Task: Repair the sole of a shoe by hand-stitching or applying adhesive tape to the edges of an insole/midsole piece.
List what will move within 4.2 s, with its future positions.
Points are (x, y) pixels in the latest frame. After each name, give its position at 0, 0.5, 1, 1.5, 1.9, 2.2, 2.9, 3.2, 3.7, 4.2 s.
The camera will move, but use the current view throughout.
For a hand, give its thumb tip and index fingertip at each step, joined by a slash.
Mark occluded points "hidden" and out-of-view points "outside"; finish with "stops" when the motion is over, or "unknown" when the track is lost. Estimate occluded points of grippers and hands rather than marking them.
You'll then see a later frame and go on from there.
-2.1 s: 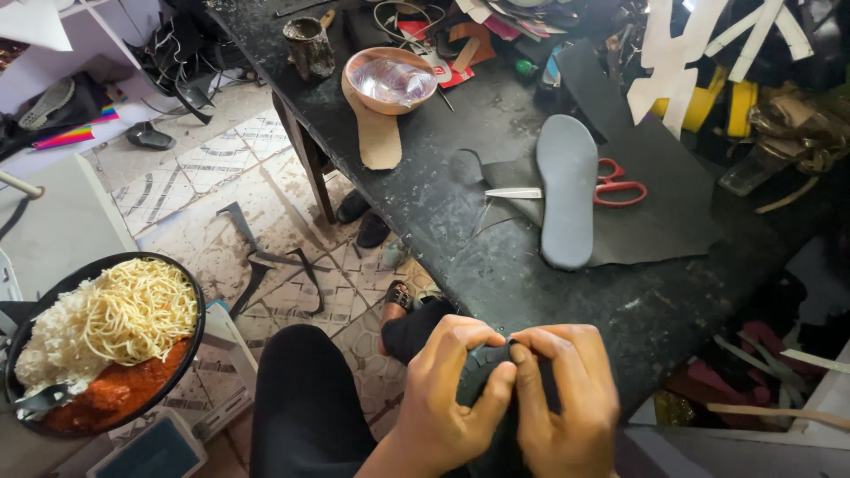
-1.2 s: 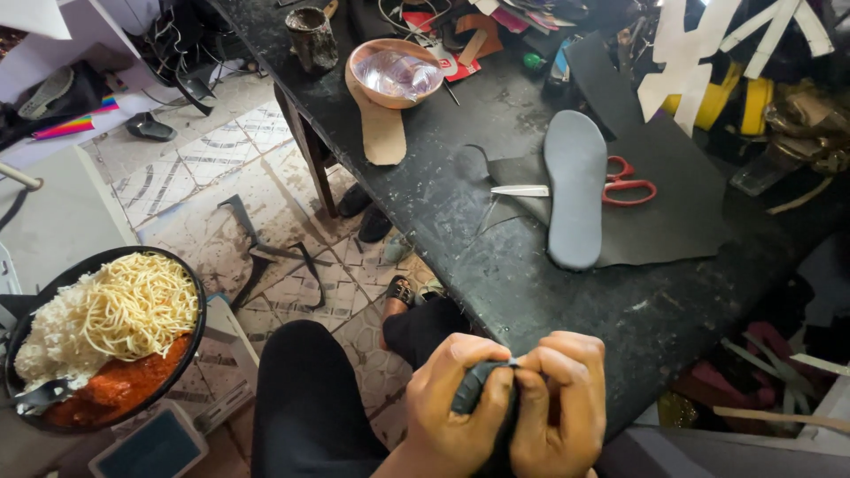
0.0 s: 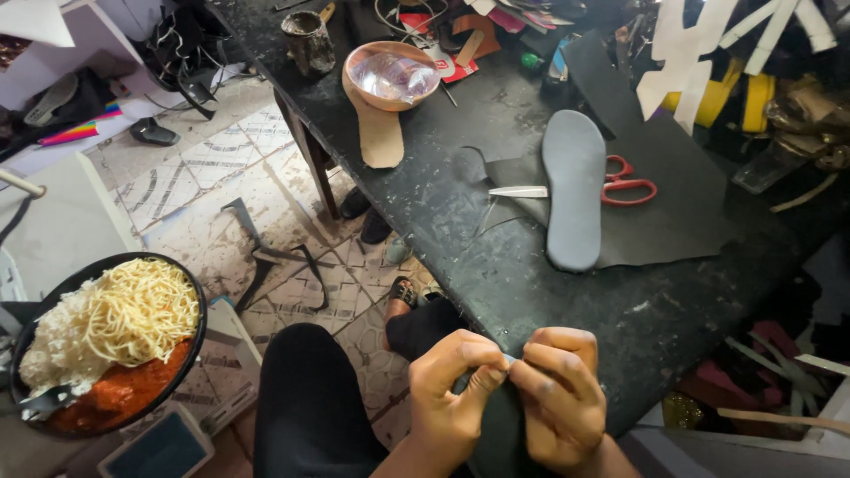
left hand: (503, 360)/(498, 361) (508, 358)/(506, 361) (512, 363)/(512, 359) (517, 378)/(519, 372) (515, 379)/(515, 366) (508, 395)/(507, 343) (523, 375)/(520, 362) (512, 381)/(505, 372) (508, 370)/(503, 361) (528, 375)/(519, 351)
right hand: (514, 384)/(512, 362) (523, 400)/(519, 382) (527, 392)/(541, 363) (536, 395)/(545, 376) (535, 397)/(549, 380) (531, 392)/(542, 375) (521, 393)/(530, 368) (521, 396)/(530, 373) (508, 396)/(530, 371) (542, 367)/(546, 369)

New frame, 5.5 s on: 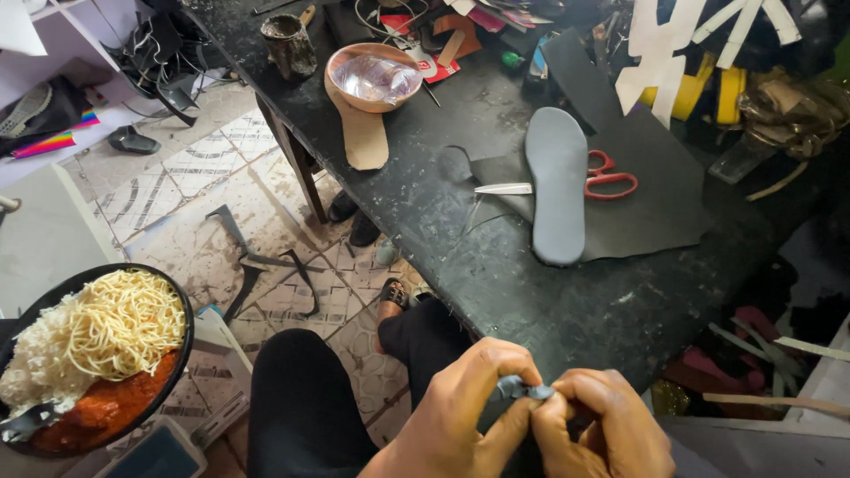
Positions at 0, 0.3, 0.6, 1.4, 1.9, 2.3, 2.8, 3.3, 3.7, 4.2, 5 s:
grey leather-wrapped insole with dark underside: (519, 449) (518, 448) (514, 451) (498, 443) (492, 449) (489, 444) (486, 445) (488, 447) (485, 444) (483, 432) (487, 437)
left hand: (538, 407)/(527, 377) (532, 407)/(516, 374) (527, 413)/(513, 384) (504, 392)/(486, 368) (509, 424)/(497, 391) (495, 404)/(487, 379) (498, 404)/(487, 375) (501, 398)/(484, 374) (485, 390)/(477, 368) (474, 377)/(477, 344) (490, 383)/(493, 362)
right hand: (553, 389)/(560, 390) (544, 398)/(550, 381) (540, 393)/(550, 386) (513, 400)/(521, 381) (516, 413)/(534, 412) (504, 414)/(523, 398) (501, 404)/(516, 391) (507, 406)/(511, 384) (516, 416)/(510, 386) (558, 363)/(538, 371) (509, 384)/(524, 381)

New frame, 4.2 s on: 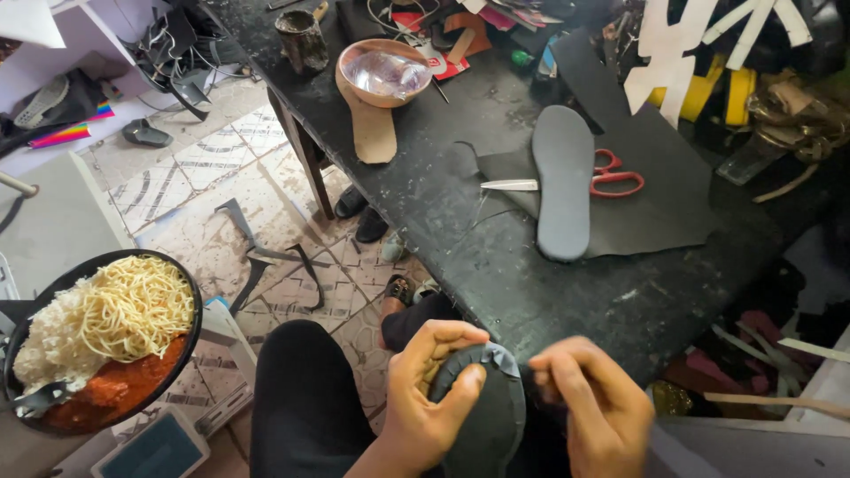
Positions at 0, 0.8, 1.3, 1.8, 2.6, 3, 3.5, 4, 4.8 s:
left hand: (476, 371)/(480, 339) (493, 377)/(496, 356) (499, 373)/(493, 354) (491, 362)/(484, 334) (486, 353)/(489, 350) (494, 361)/(489, 353) (500, 369)/(497, 346) (507, 382)/(506, 352) (478, 365)/(472, 336)
right hand: (560, 360)/(540, 367) (511, 379)/(526, 376) (505, 388)/(516, 383) (561, 368)/(543, 386) (499, 392)/(496, 361) (522, 359)/(512, 352) (511, 378)/(524, 344) (506, 375)/(516, 378) (505, 345)/(497, 367)

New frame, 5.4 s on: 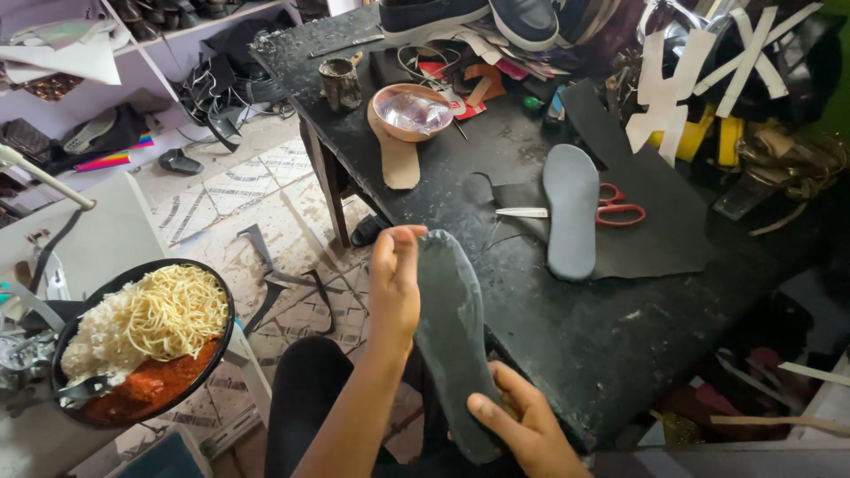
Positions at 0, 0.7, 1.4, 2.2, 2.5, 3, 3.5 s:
grey leather-wrapped insole with dark underside: (454, 343) (458, 300) (512, 191) stops
left hand: (415, 235)/(422, 237) (396, 241)/(404, 233) (373, 338)/(380, 318) outside outside/(63, 476) (62, 451)/(105, 341) (200, 309)/(342, 202)
right hand: (474, 391)/(461, 381) (518, 350)/(459, 347) (476, 278)/(499, 233) (256, 305)/(248, 314) (272, 305)/(258, 313) (450, 258)/(406, 245) (826, 301)/(677, 211)

